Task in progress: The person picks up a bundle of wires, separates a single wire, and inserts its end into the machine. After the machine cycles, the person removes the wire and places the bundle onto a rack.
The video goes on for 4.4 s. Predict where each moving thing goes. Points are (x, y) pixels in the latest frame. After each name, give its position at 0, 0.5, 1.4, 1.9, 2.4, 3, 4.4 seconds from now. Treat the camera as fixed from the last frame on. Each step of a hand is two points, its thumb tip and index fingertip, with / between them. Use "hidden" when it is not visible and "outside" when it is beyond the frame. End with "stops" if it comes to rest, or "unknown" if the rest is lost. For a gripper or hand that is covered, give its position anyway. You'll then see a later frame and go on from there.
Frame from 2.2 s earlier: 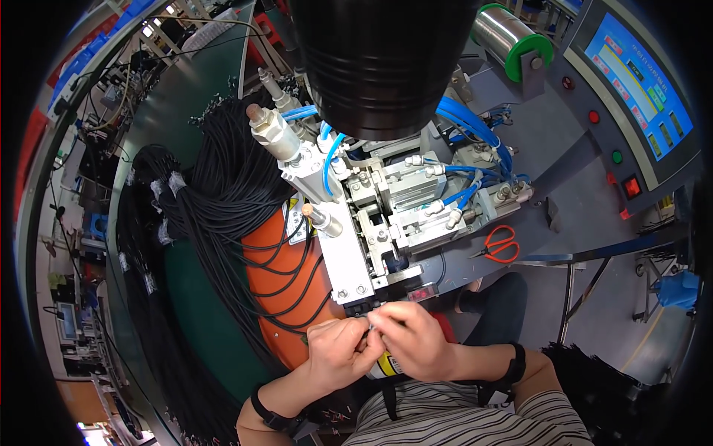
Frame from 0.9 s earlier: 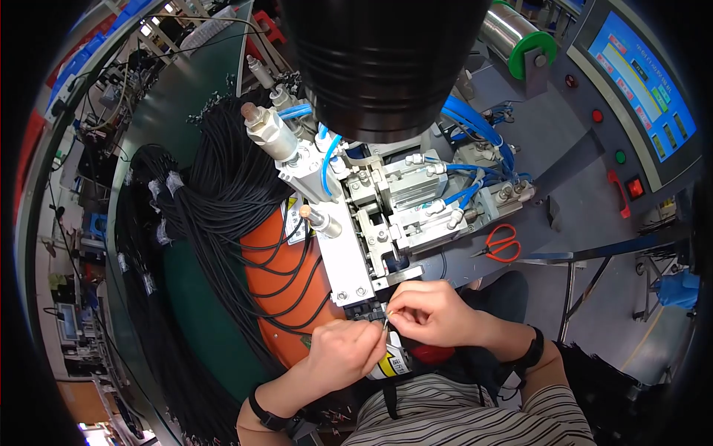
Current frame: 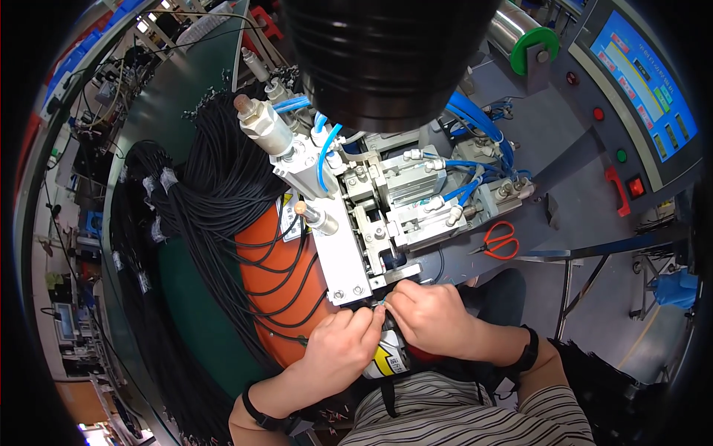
bundle of black cables: (225, 288) (225, 288) (231, 324) (249, 303) (251, 313) (244, 309) (261, 307)
single black cable: (292, 338) (291, 338) (282, 317) hidden hidden hidden hidden
left hand: (371, 338)/(382, 308) (368, 332)/(377, 305) (250, 337)/(239, 311) outside unknown
right hand: (392, 311)/(395, 304) (391, 305)/(390, 299) (323, 419)/(308, 391) (361, 379)/(351, 374) (360, 393)/(357, 388) (382, 320)/(369, 306) (379, 331)/(368, 320)

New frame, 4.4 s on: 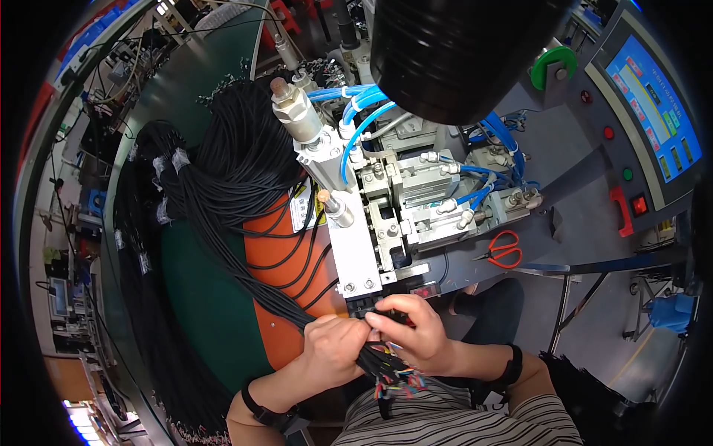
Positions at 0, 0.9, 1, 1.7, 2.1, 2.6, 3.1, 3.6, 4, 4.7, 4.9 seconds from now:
bundle of black cables: (265, 294) (264, 291) (264, 291) (260, 291) (259, 290) (258, 288) (247, 282) (257, 280) (263, 284) stops
single black cable: (365, 320) (373, 331) (373, 331) (368, 310) (370, 309) (371, 305) hidden hidden hidden hidden hidden
single black cable: hidden hidden hidden hidden hidden hidden (358, 326) (371, 319) (374, 321) (377, 322) (370, 306)
left hand: (378, 338)/(369, 333) (374, 355)/(374, 343) (375, 353)/(376, 341) (362, 341)/(380, 305) (370, 336)/(386, 306) (368, 330)/(383, 301) (356, 336)/(361, 308) (382, 329)/(379, 315) (381, 327)/(370, 331) (382, 335)/(373, 332) (372, 336)/(378, 316)
right hand: (381, 327)/(372, 315) (389, 324)/(387, 322) (390, 319)/(392, 316) (397, 311)/(403, 308) (399, 310)/(399, 301) (394, 303)/(396, 297) (374, 318)/(372, 303) (384, 324)/(374, 314) (387, 318)/(380, 301) (392, 315)/(390, 311) (393, 307)/(402, 305)

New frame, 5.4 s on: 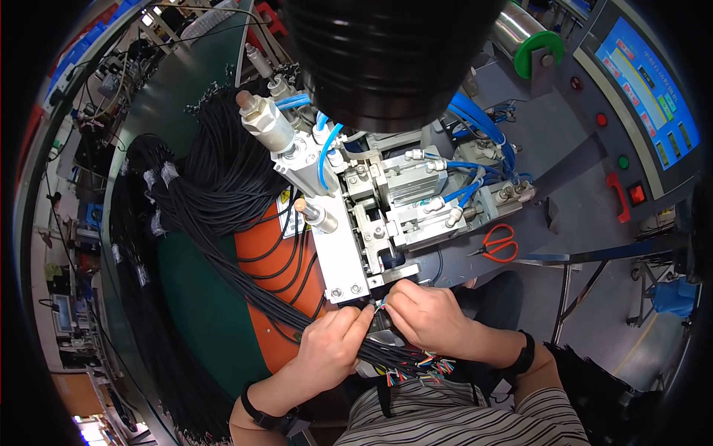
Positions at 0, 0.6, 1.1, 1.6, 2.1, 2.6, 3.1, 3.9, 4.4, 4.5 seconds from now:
bundle of black cables: (254, 294) (254, 295) (240, 296) (254, 297) stops
left hand: (359, 341)/(371, 305) (364, 336)/(378, 305) (340, 330)/(338, 311) (363, 339)/(360, 329) (372, 349)/(375, 333) (362, 334)/(361, 324) (363, 332)/(360, 323) (381, 341)/(368, 332) stops
right hand: (388, 311)/(392, 306) (390, 306)/(391, 300) (397, 325)/(392, 311) (382, 332)/(368, 319) (375, 338)/(368, 329) (377, 317)/(368, 307) (377, 314)/(374, 305) (381, 324)/(375, 314) stops

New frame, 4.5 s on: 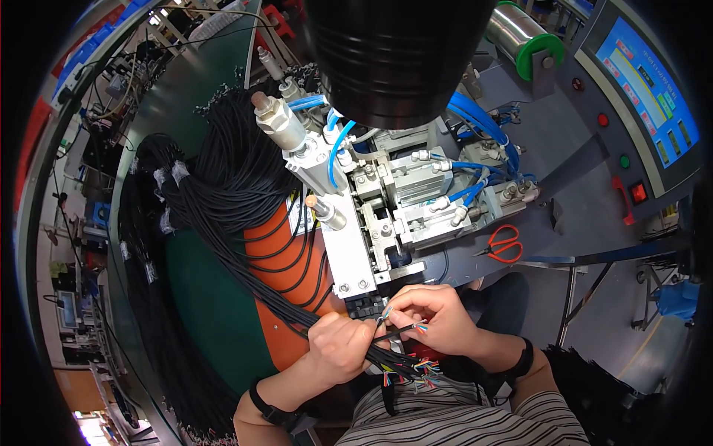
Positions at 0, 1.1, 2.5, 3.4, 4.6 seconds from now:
single black cable: (375, 322) (371, 308) hidden hidden hidden
left hand: (389, 335)/(373, 327) (369, 338)/(384, 304) (364, 337)/(368, 317) (383, 328)/(379, 315) (388, 327)/(379, 323)
right hand: (389, 322)/(386, 313) (397, 306)/(396, 297) (383, 322)/(380, 306) (384, 332)/(377, 305) (394, 320)/(381, 309)

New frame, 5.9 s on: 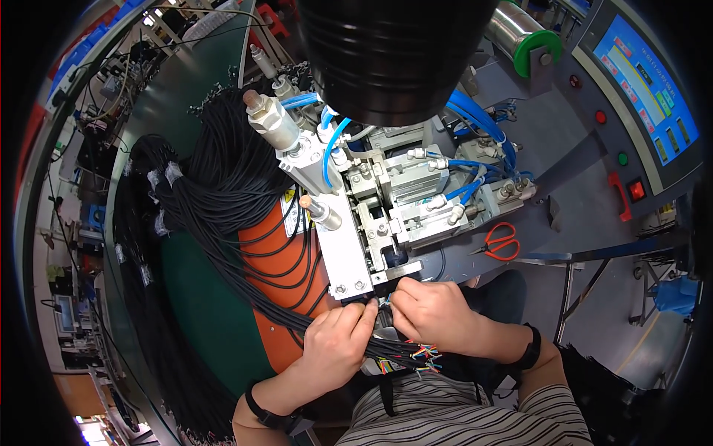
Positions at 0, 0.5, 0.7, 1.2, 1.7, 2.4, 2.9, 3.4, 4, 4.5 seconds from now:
bundle of black cables: (252, 295) (252, 295) (255, 293) (258, 301) (222, 284) (236, 288) (237, 294) (254, 288) (246, 275) (252, 289)
single black cable: (365, 307) (366, 308) (367, 306) (362, 304) (309, 336) (309, 336) (309, 336) hidden hidden hidden
left hand: (364, 335)/(376, 299) (367, 336)/(380, 304) (370, 331)/(381, 300) (355, 333)/(368, 304) (293, 308)/(298, 303) (163, 273)/(180, 277) (149, 280)/(160, 300) (342, 342)/(332, 328) (337, 334)/(333, 321) (357, 333)/(356, 321)
right hand: (394, 311)/(403, 307) (394, 310)/(399, 306) (395, 307)/(401, 304) (393, 298)/(398, 297) (409, 301)/(415, 300) (407, 321)/(407, 323) (391, 331)/(387, 330) (368, 344)/(357, 327) (362, 342)/(349, 334) (372, 333)/(359, 321)

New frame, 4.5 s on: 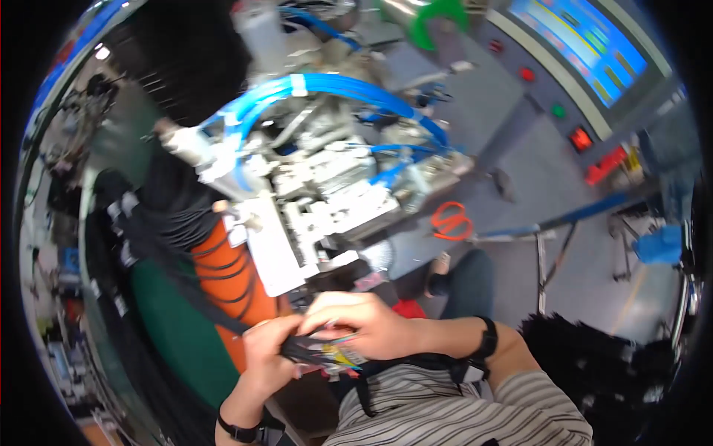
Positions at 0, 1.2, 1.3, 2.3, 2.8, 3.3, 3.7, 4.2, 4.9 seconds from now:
bundle of black cables: (200, 303) (215, 317) (214, 317) (212, 317) (209, 316) stops
single black cable: hidden (323, 316) (321, 316) (315, 303) stops
left hand: (309, 334)/(304, 321) (327, 337)/(323, 314) (327, 336)/(321, 315) (316, 341)/(317, 304) (310, 337)/(317, 302) (317, 341)/(325, 302) (318, 339)/(326, 301) (319, 337)/(327, 300) (318, 331)/(325, 298)
right hand: (318, 331)/(300, 320) (334, 321)/(321, 301) (335, 324)/(320, 302) (339, 301)/(342, 297) (340, 299)/(341, 295) (341, 301)/(339, 296) (343, 299)/(335, 289) (337, 299)/(336, 289) (342, 295)/(342, 286)

